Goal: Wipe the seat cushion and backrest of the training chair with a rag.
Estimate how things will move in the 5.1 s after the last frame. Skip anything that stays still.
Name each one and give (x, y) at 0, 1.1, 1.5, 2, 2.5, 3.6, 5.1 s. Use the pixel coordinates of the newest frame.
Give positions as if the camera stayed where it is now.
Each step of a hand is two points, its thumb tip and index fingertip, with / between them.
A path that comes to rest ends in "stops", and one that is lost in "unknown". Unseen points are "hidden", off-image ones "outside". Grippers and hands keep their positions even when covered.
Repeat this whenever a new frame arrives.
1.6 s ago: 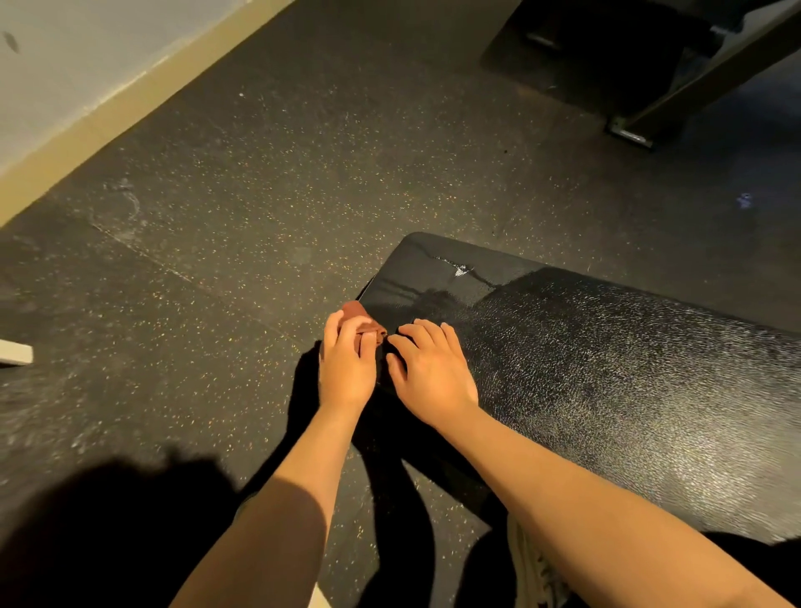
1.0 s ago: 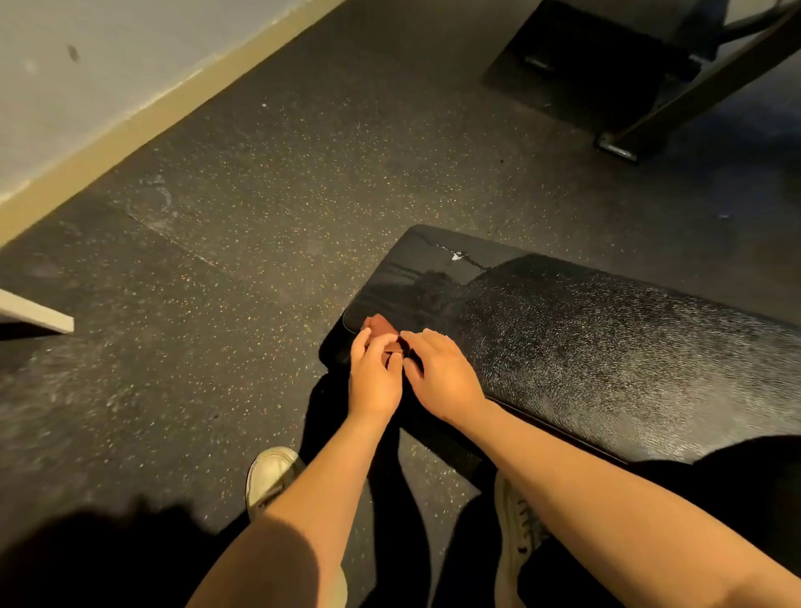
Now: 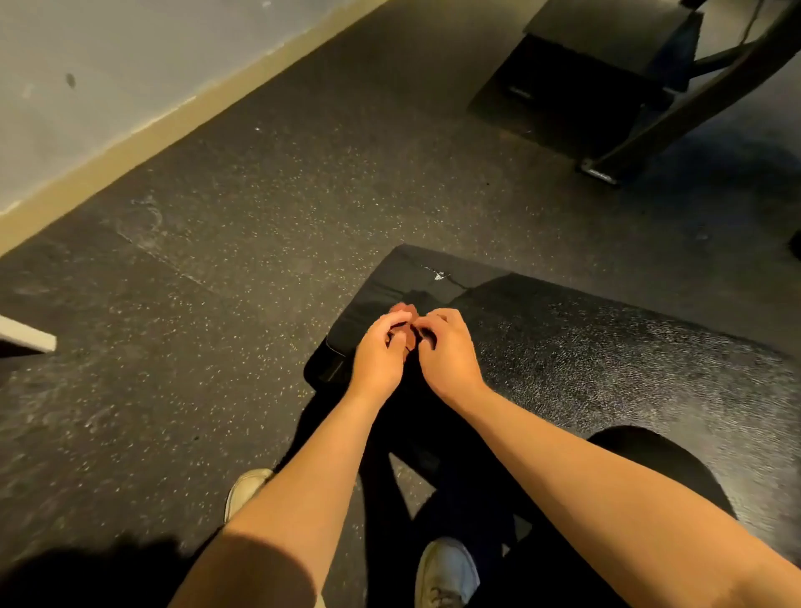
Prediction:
reddish-brown rag: (405, 326) (418, 285) (439, 271) (422, 275) (421, 277) (469, 275) (437, 258)
left hand: (398, 336)/(413, 317) (401, 285)/(407, 279) (402, 277)/(409, 270) (395, 282)/(404, 274) (400, 285)/(408, 279) (438, 278)/(446, 270) (418, 278)/(420, 271)
right hand: (433, 341)/(417, 325) (413, 309)/(409, 295) (415, 296)/(418, 296) (424, 298)/(421, 293) (419, 301)/(416, 298) (478, 287)/(476, 270) (432, 281)/(431, 274)

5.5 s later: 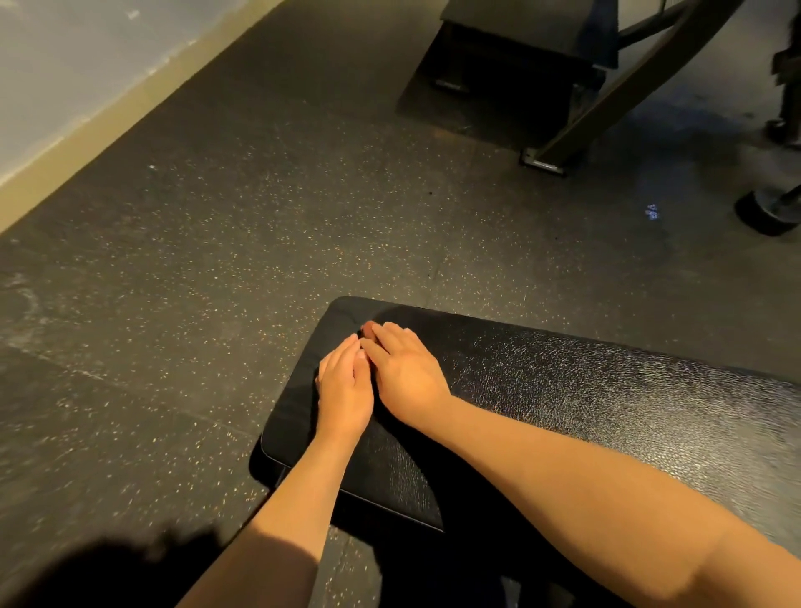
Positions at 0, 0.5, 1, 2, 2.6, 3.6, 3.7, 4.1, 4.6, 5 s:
reddish-brown rag: (369, 330) (364, 332) (351, 357) (417, 310) (340, 327) (345, 303) (373, 289) (331, 297) (302, 348) (301, 363)
left hand: (355, 351)/(358, 332) (346, 352)/(349, 334) (327, 365)/(329, 348) (360, 357)/(359, 336) (319, 364)/(318, 347) (314, 344)/(320, 330) (316, 345)/(322, 331) (305, 345)/(313, 329) (292, 379)/(295, 363) (290, 394)/(292, 373)
right hand: (374, 366)/(366, 341) (372, 362)/(362, 342) (359, 367)/(350, 347) (428, 329)/(423, 308) (353, 360)/(339, 338) (362, 334)/(349, 308) (379, 317)/(375, 293) (347, 323)/(335, 303) (319, 374)/(303, 362) (316, 397)/(301, 377)

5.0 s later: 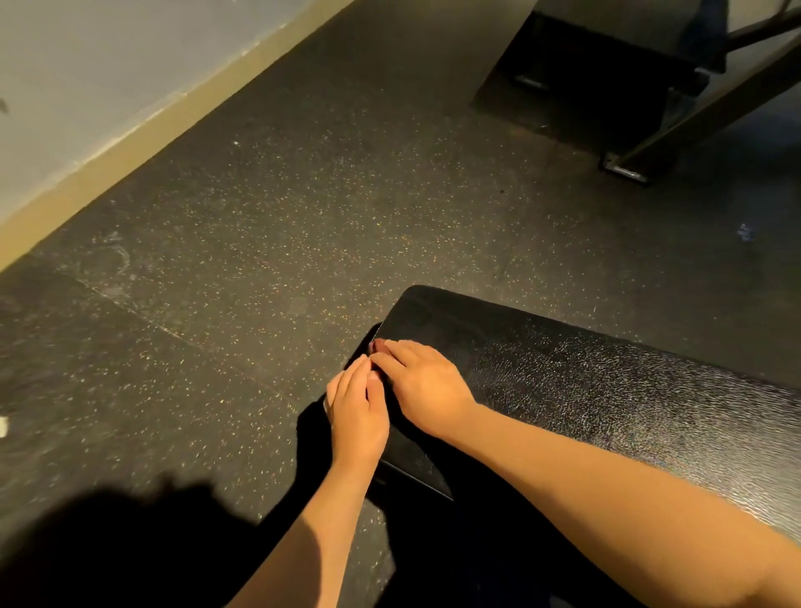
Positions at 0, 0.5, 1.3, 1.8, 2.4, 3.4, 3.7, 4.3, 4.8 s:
reddish-brown rag: (378, 346) (386, 343) (395, 343) (394, 336) (352, 369) (342, 400) (362, 374) (387, 336) (414, 293)
left hand: (366, 375)/(367, 354) (375, 374)/(376, 354) (377, 380)/(381, 360) (370, 380)/(373, 361) (340, 414)/(341, 384) (342, 395)/(336, 381) (366, 372)/(348, 354) (387, 336)/(381, 315) (415, 295)/(416, 281)
right hand: (390, 381)/(377, 360) (397, 380)/(387, 354) (408, 378)/(397, 348) (408, 371)/(395, 342) (371, 403)/(354, 382) (358, 369)/(341, 352) (388, 353)/(381, 348) (418, 326)/(416, 315) (427, 306)/(421, 297)

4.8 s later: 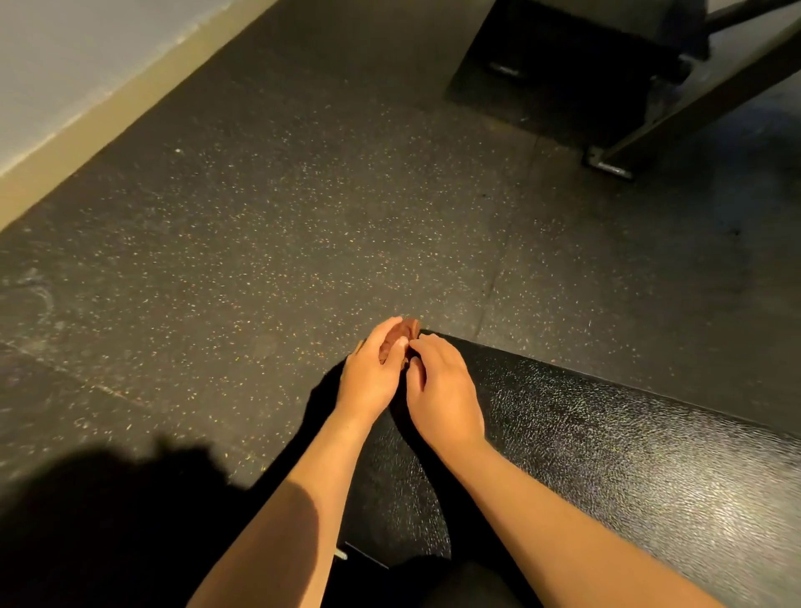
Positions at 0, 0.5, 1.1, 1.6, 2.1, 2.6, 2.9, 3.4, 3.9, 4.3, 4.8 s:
reddish-brown rag: (399, 337) (347, 433) hidden hidden hidden hidden hidden hidden outside outside outside
left hand: (401, 341)/(400, 321) (347, 443)/(347, 414) unknown
right hand: (418, 361)/(409, 348) (367, 414)/(366, 408) unknown

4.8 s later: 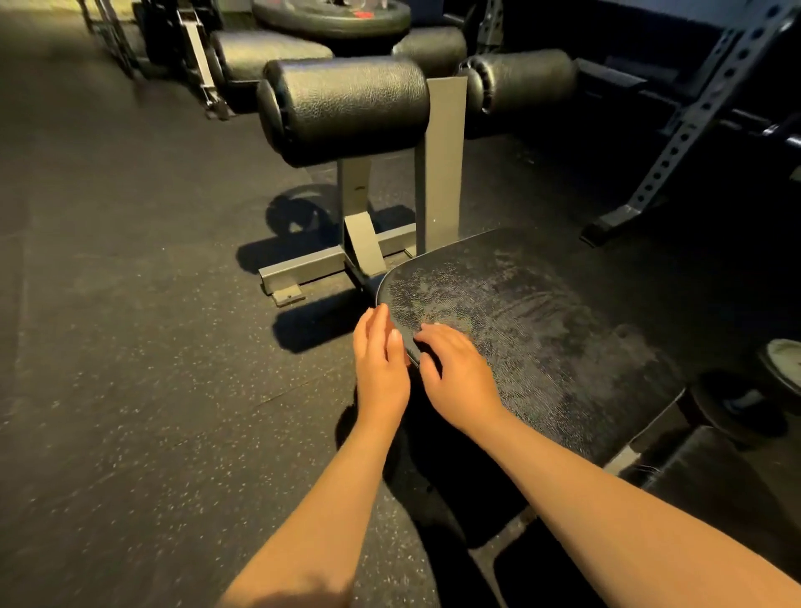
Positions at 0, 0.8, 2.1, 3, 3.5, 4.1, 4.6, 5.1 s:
reddish-brown rag: (384, 321) (396, 324) (471, 397) (505, 443) (502, 432) (536, 457) (596, 358) (539, 283)
left hand: (392, 331)/(384, 306) (414, 330)/(411, 307) (481, 395)/(476, 379) (507, 442)/(506, 414) (502, 438)/(491, 408) (536, 455)/(509, 417) (571, 370)/(561, 356) (487, 290)/(480, 280)
right hand: (426, 356)/(418, 336) (451, 370)/(441, 351) (514, 438)/(503, 413) (524, 435)/(511, 414) (522, 432)/(507, 413) (562, 468)/(545, 440) (605, 372)/(597, 336) (545, 301)/(537, 291)

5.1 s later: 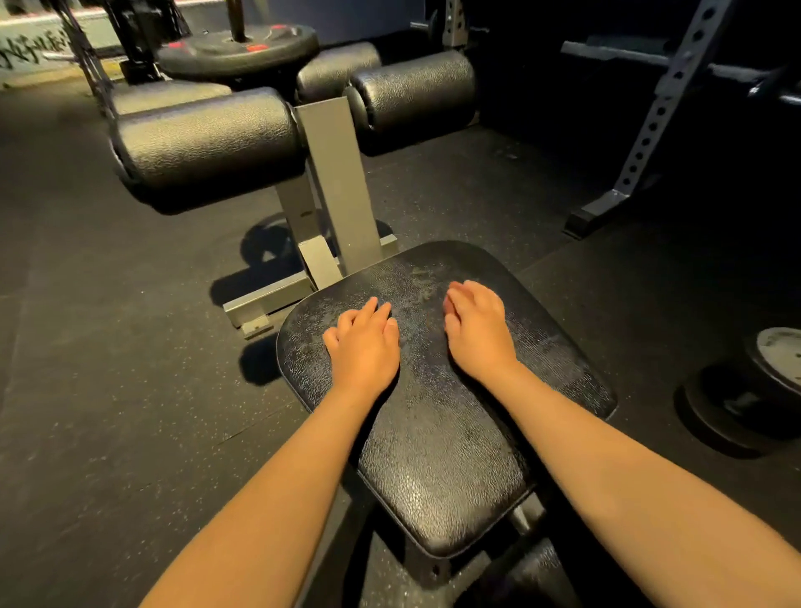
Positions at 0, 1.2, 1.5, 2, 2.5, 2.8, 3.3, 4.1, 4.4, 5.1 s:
reddish-brown rag: (452, 301) (408, 269) (406, 299) (420, 411) (448, 496) (451, 514) (450, 526) outside outside outside
left hand: (387, 316)/(388, 304) (377, 289)/(382, 279) (373, 329)/(382, 319) (404, 454)/(398, 421) (424, 544)/(418, 488) (423, 548)/(425, 495) (421, 552)/(424, 496) outside/(498, 583) outside outside
right hand: (458, 320)/(452, 310) (406, 282)/(399, 279) (403, 316)/(397, 301) (417, 438)/(407, 414) (452, 537)/(437, 501) (446, 556)/(441, 510) (453, 554)/(447, 499) outside outside outside

